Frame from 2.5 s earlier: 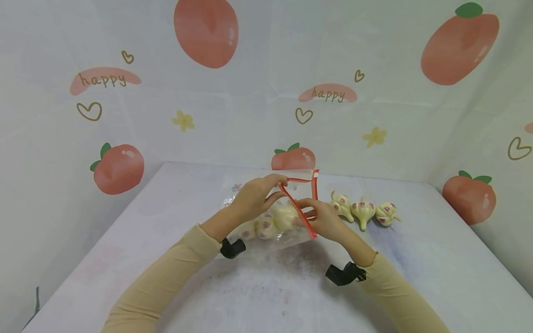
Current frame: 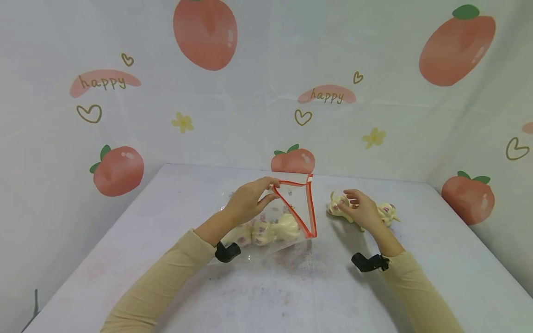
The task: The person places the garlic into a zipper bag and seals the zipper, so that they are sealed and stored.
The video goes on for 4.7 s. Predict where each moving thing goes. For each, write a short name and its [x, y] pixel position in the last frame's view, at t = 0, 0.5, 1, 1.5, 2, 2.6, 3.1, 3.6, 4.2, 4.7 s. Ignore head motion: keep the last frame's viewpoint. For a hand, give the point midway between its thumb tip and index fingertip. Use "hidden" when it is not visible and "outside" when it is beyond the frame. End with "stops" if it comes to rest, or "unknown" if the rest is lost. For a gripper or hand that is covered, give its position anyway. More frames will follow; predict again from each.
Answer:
garlic bulb: [339, 205] [339, 205] [338, 205] [338, 204] [340, 201] [342, 200] [342, 198] [341, 197] [339, 198] [329, 200]
right hand: [341, 199] [338, 200] [335, 202] [336, 201] [340, 199] [343, 196] [344, 194] [343, 193] [340, 195] [330, 197]

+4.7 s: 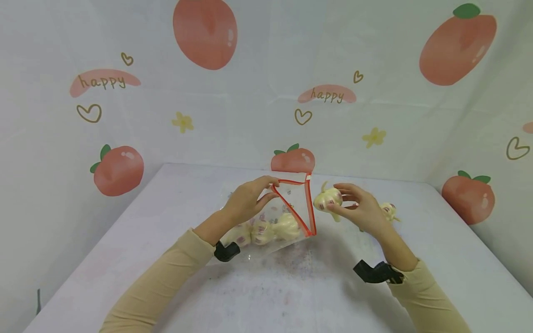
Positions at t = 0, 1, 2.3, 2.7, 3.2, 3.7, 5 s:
garlic bulb: [329, 200] [309, 204] [293, 209] [289, 210] [282, 209] [279, 207] [275, 209]
left hand: [276, 192] [277, 191] [283, 186] [285, 184] [284, 183] [282, 182] [276, 180]
right hand: [330, 197] [307, 203] [295, 209] [292, 209] [288, 211] [295, 208] [350, 198]

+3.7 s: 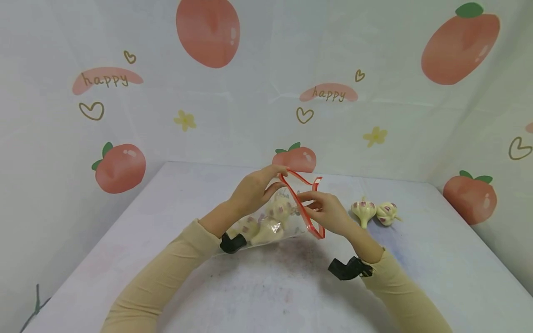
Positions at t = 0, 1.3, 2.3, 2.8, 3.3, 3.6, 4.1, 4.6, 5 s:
garlic bulb: [281, 205] [277, 207] [276, 200] [273, 200] [268, 204] [267, 205] [265, 206] stops
garlic bulb: [364, 211] [364, 211] [364, 211] [364, 211] [360, 210] [359, 210] [360, 204] [358, 194] [353, 190]
left hand: [283, 180] [278, 178] [268, 163] [266, 161] [268, 164] [269, 165] [270, 167] stops
right hand: [296, 206] [351, 197] [365, 199] [363, 204] [359, 207] [358, 207] [361, 202] [361, 192] [355, 189]

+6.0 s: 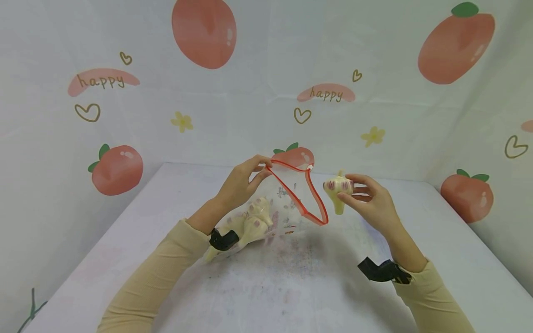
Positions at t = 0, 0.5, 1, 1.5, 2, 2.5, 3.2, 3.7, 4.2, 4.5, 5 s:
garlic bulb: [339, 188] [331, 189] [318, 195] [309, 203] [307, 205] [274, 221] stops
right hand: [342, 187] [335, 189] [321, 196] [309, 204] [307, 206] [308, 208] [320, 206] [336, 204] [360, 198] [371, 198] [385, 200]

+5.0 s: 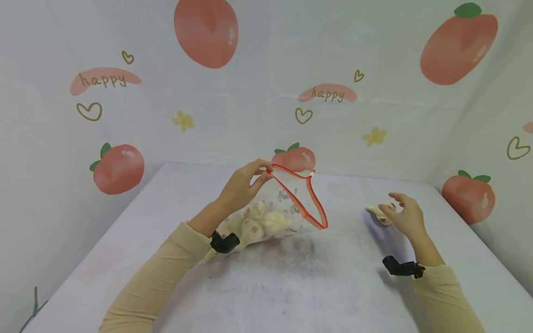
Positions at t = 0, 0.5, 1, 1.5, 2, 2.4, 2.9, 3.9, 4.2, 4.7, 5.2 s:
garlic bulb: [384, 215] [384, 215] [385, 212] [384, 211] [385, 210] [386, 206] [385, 202] [380, 195] [377, 194] [371, 193] [365, 192]
right hand: [386, 201] [385, 204] [385, 207] [385, 208] [386, 207] [385, 204] [383, 199] [378, 193] [375, 192] [370, 191] [364, 191]

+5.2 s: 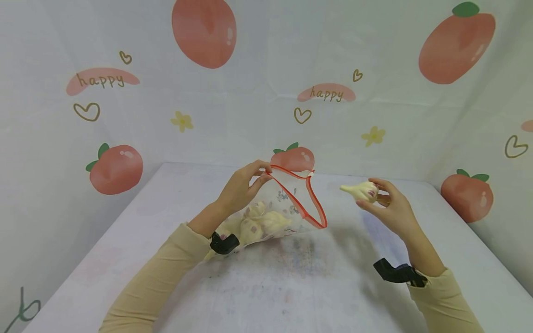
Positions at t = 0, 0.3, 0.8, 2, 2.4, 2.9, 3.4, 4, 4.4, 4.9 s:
garlic bulb: [365, 192] [362, 193] [359, 193] [339, 197] [333, 199] [325, 200] [321, 200] [315, 201] [313, 201] [308, 200]
right hand: [363, 191] [362, 191] [357, 192] [336, 199] [330, 200] [323, 202] [317, 201] [312, 202] [311, 202] [306, 201]

